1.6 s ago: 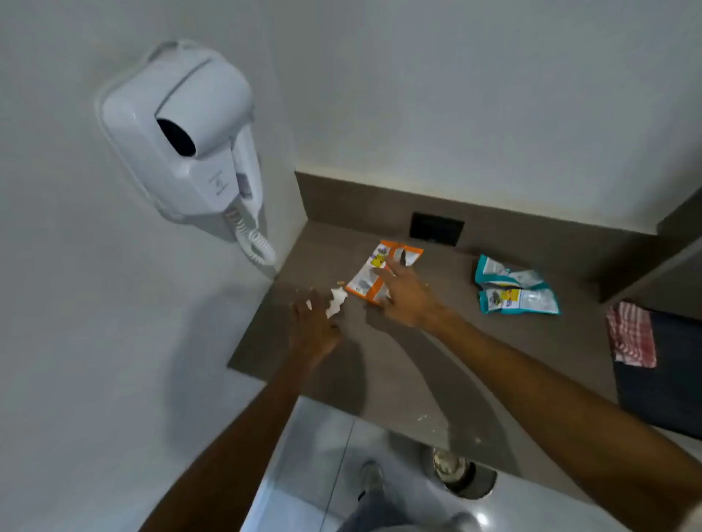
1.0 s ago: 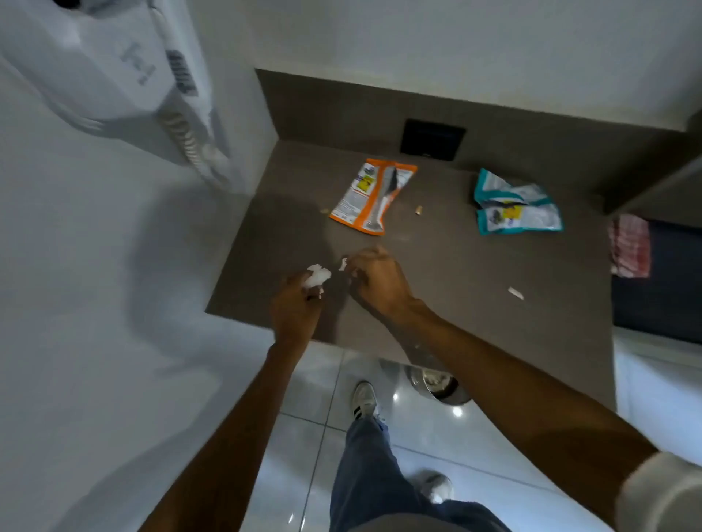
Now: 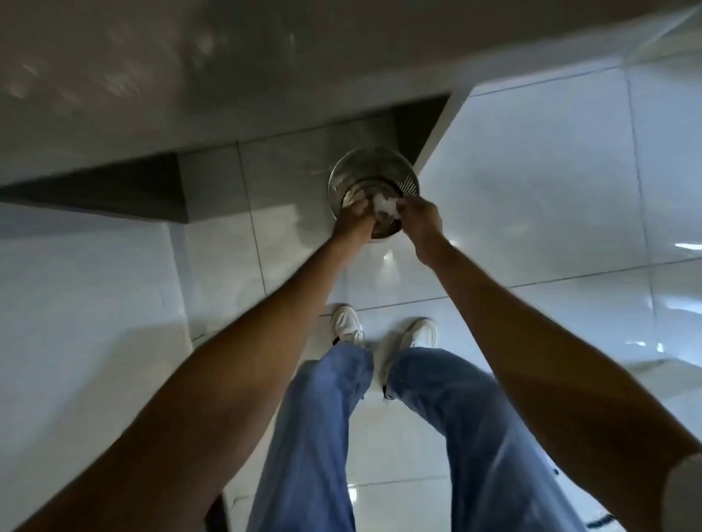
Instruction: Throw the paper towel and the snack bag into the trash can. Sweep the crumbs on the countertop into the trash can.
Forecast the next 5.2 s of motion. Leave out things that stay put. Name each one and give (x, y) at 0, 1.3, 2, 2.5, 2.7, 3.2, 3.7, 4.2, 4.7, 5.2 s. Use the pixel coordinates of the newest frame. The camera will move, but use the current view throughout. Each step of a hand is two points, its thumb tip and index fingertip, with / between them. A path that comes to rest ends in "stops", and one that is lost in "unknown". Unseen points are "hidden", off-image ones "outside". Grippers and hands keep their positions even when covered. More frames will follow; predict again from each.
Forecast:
orange and white snack bag: hidden hidden (326, 224) (369, 169) (379, 179) (366, 198) stops
teal and white snack bag: hidden outside (372, 215) (389, 180) (395, 197) (385, 222) stops

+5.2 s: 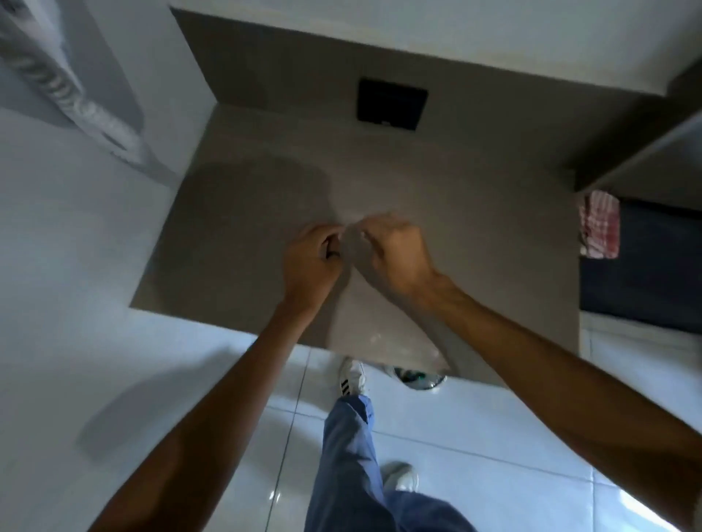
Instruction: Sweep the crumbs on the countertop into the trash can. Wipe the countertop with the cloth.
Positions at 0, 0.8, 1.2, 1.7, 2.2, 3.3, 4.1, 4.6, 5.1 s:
red and white checked cloth: (599, 225) (599, 225) (599, 225) (588, 210) (575, 213) (549, 283) (523, 307) (411, 314) (315, 386)
round metal trash can: (419, 378) (419, 378) (419, 378) (419, 378) (419, 378) (419, 378) (407, 403) (361, 402) (327, 408)
left hand: (327, 246)/(340, 231) (419, 366)/(420, 358) (454, 426)/(462, 403) (591, 256)/(580, 219) (564, 245)/(546, 211) (410, 383)/(388, 361) (392, 420)/(376, 393) (339, 420)/(339, 403) (309, 422)/(305, 400)
right hand: (369, 242)/(363, 238) (426, 365)/(431, 360) (490, 434)/(480, 406) (618, 242)/(640, 222) (640, 227)/(656, 202) (435, 383)/(458, 369) (524, 324)/(554, 300) (382, 327)/(431, 297) (318, 420)/(304, 371)

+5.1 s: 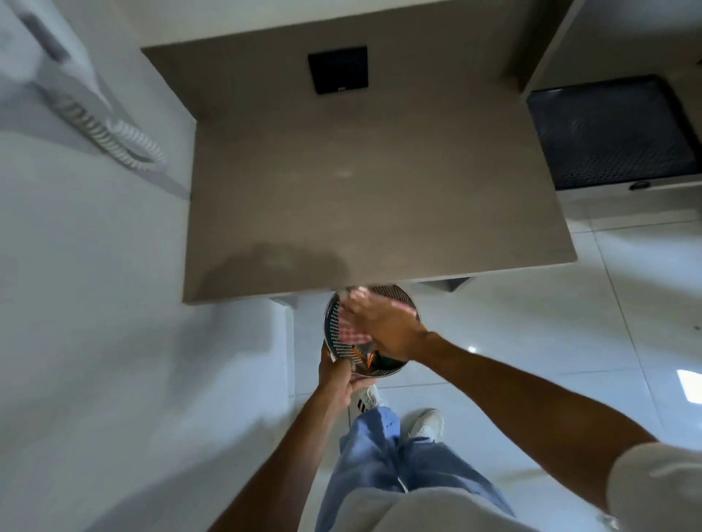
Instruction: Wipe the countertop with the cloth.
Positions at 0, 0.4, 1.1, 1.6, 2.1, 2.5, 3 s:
red and white checked cloth: (355, 319) (368, 295) (503, 221) (503, 221) (503, 221) (502, 214) (554, 115)
round metal trash can: (371, 330) (370, 341) (454, 328) (470, 304) (482, 300) (482, 300) hidden
left hand: (360, 351)/(351, 335) (360, 357)/(342, 338) (424, 353)/(404, 335) (455, 322)/(438, 306) (452, 325)/(438, 312) (518, 233)/(504, 215) (579, 117)/(565, 105)
right hand: (366, 345)/(342, 308) (367, 292)/(365, 280) (513, 260)/(511, 254) (484, 312)/(484, 302) (489, 315)/(490, 301) (537, 223)/(541, 211) (581, 114)/(580, 111)

